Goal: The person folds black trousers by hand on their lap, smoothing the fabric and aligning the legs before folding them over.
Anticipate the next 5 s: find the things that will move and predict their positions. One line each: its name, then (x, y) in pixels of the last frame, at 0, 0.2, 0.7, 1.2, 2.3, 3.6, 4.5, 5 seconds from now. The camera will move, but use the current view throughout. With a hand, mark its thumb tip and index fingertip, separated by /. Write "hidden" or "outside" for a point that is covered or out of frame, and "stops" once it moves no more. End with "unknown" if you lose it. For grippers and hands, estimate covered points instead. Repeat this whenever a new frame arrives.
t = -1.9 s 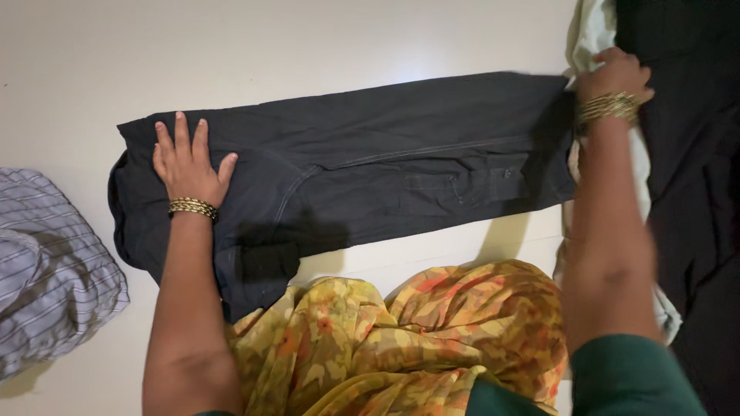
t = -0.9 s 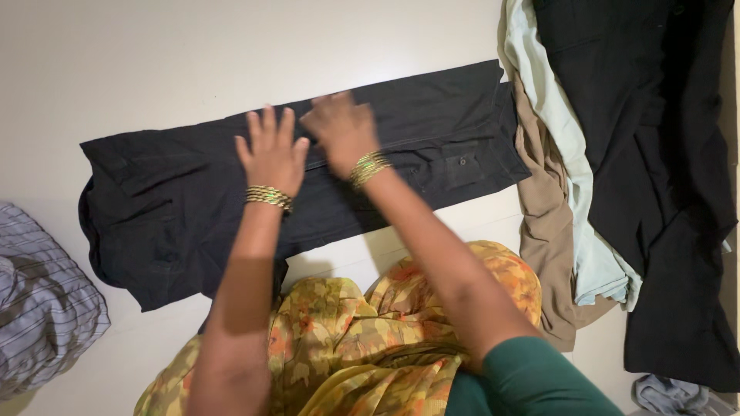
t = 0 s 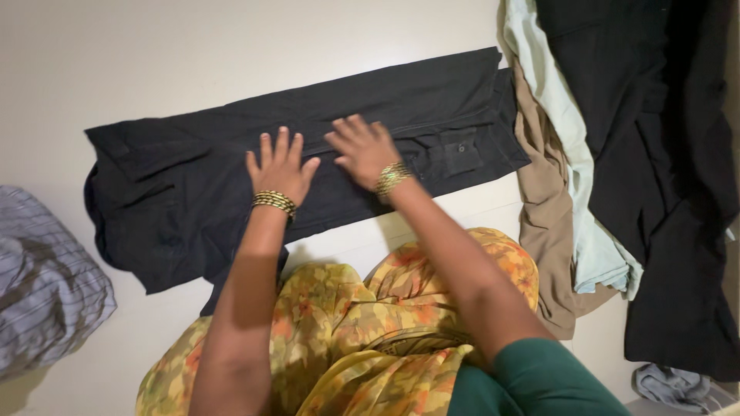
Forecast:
black long-sleeved shirt: (310, 164) (310, 164) (310, 164) (310, 164) (310, 164) (310, 164) (297, 190) (313, 199)
left hand: (318, 161)/(298, 133) (235, 159)/(198, 144) (303, 141)/(281, 113) (211, 144)/(161, 119) (296, 162)/(257, 143) (259, 263)/(221, 229) (215, 263)/(219, 255) (252, 298)/(242, 275)
right hand: (338, 160)/(330, 135) (423, 128)/(433, 99) (309, 147)/(302, 118) (456, 90)/(485, 63) (360, 156)/(362, 128) (364, 222)/(357, 192) (322, 301)/(321, 255) (304, 292)/(314, 267)

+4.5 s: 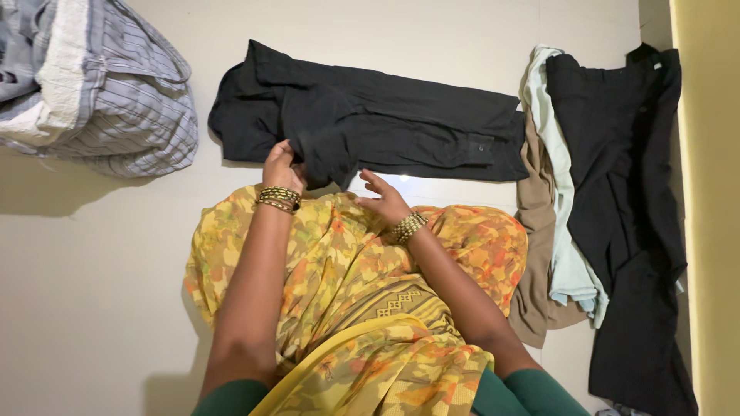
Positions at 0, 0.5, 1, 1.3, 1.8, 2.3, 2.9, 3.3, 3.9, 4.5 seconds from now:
left hand: (289, 146)/(295, 141) (318, 165)/(312, 153) (351, 214)/(348, 203) (315, 194)/(327, 187) (338, 228)/(336, 198) (341, 239)/(331, 200) (334, 230)/(328, 214) (351, 245)/(348, 225) (359, 247)/(354, 233) (350, 251)/(355, 242)
right hand: (357, 201)/(366, 170) (344, 194)/(354, 185) (364, 167)/(364, 159) (365, 190)/(368, 163) (362, 257)/(363, 217) (364, 257)/(358, 234) (375, 243)/(375, 218) (382, 238)/(378, 233) (374, 247)/(372, 245) (392, 227)/(391, 229)

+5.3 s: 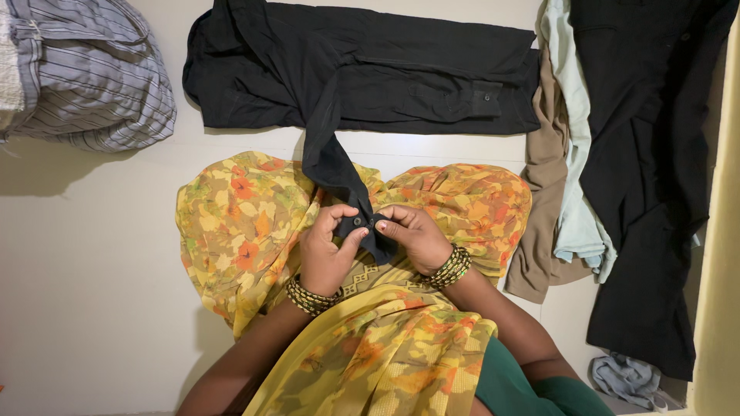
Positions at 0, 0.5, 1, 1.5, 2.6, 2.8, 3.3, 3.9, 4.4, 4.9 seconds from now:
left hand: (363, 229)/(351, 212) (362, 226)/(350, 212) (360, 227)/(350, 216) (359, 227)/(344, 227) (368, 229)/(366, 217) (363, 224)/(363, 219) (365, 225)/(355, 224) (367, 226)/(356, 223) (362, 227)/(368, 222) (375, 169)/(377, 167)
right hand: (381, 224)/(374, 224) (378, 229)/(375, 230) (377, 233)/(377, 231) (373, 234)/(377, 232) (382, 223)/(374, 221) (380, 224)/(371, 221) (380, 225)/(373, 222) (381, 226)/(374, 224) (385, 225)/(380, 227) (394, 176)/(398, 174)

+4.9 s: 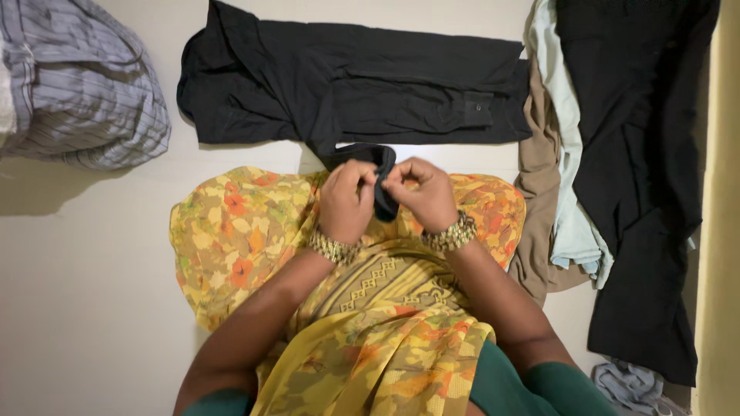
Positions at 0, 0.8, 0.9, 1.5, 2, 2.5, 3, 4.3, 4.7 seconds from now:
left hand: (366, 178)/(368, 177) (393, 111)/(389, 108) (394, 110)/(387, 108) (388, 112)/(382, 109) (384, 110)/(382, 109) (379, 104)/(378, 101) (386, 104)/(384, 95) (390, 112)/(385, 103) (384, 113)/(382, 110)
right hand: (387, 184)/(391, 182) (398, 114)/(404, 110) (395, 113)/(403, 109) (392, 110)/(399, 101) (394, 114)/(400, 110) (390, 113)/(394, 110) (397, 110)/(399, 106) (395, 116)/(402, 114) (391, 117)/(397, 115)

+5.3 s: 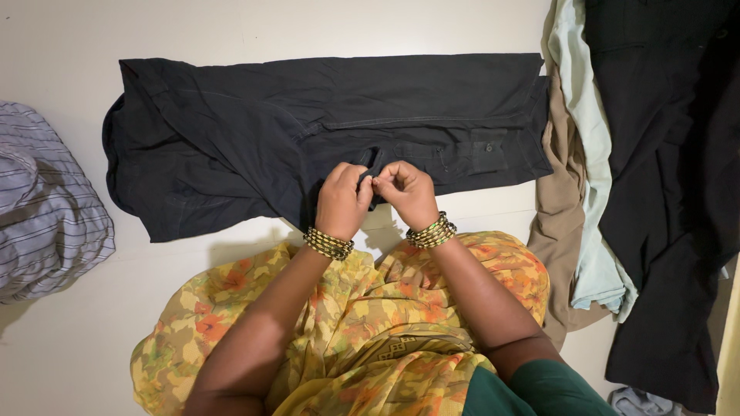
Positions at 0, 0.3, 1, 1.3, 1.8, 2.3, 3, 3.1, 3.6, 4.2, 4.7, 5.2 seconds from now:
black long-sleeved shirt: (327, 135) (327, 135) (326, 135) (327, 135) (327, 132) (338, 155) (345, 189) (346, 192) (349, 184) (351, 138) (341, 109) (337, 109)
left hand: (368, 177)/(364, 171) (372, 183)/(368, 173) (371, 185)/(370, 174) (369, 180)/(367, 169) (383, 180)/(371, 166) (247, 168)/(231, 162) (281, 212)/(262, 203) (282, 200)/(272, 202) (250, 158)/(250, 164) (203, 130)/(181, 121) (216, 64)/(205, 46) (211, 65)/(206, 62)
right hand: (377, 179)/(380, 182) (384, 178)/(385, 180) (384, 177)/(387, 183) (383, 174)/(383, 177) (378, 187)/(382, 149) (498, 216)/(545, 163) (524, 341)/(516, 330) (505, 346)/(519, 351) (545, 361)/(559, 361) (567, 125)/(580, 123) (534, 79)/(541, 69) (538, 59)/(547, 47)

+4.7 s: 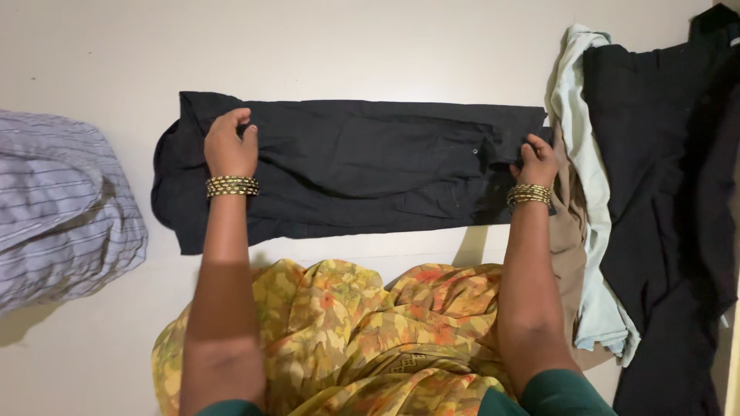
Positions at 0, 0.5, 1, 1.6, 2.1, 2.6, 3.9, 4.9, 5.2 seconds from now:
left hand: (252, 129)/(244, 115) (247, 130)/(242, 126) (233, 136)/(211, 136) (327, 129)/(299, 96) (225, 121)/(193, 97) (362, 140)/(346, 110) (301, 161)/(265, 142) (253, 151)/(228, 123) (326, 206)/(330, 180)
right hand: (523, 147)/(528, 139) (524, 131)/(532, 122) (502, 143)/(514, 129) (425, 134)/(453, 112) (426, 132)/(450, 112) (344, 147)/(350, 115) (403, 159)/(423, 137) (478, 134)/(495, 114) (507, 148)/(520, 132)

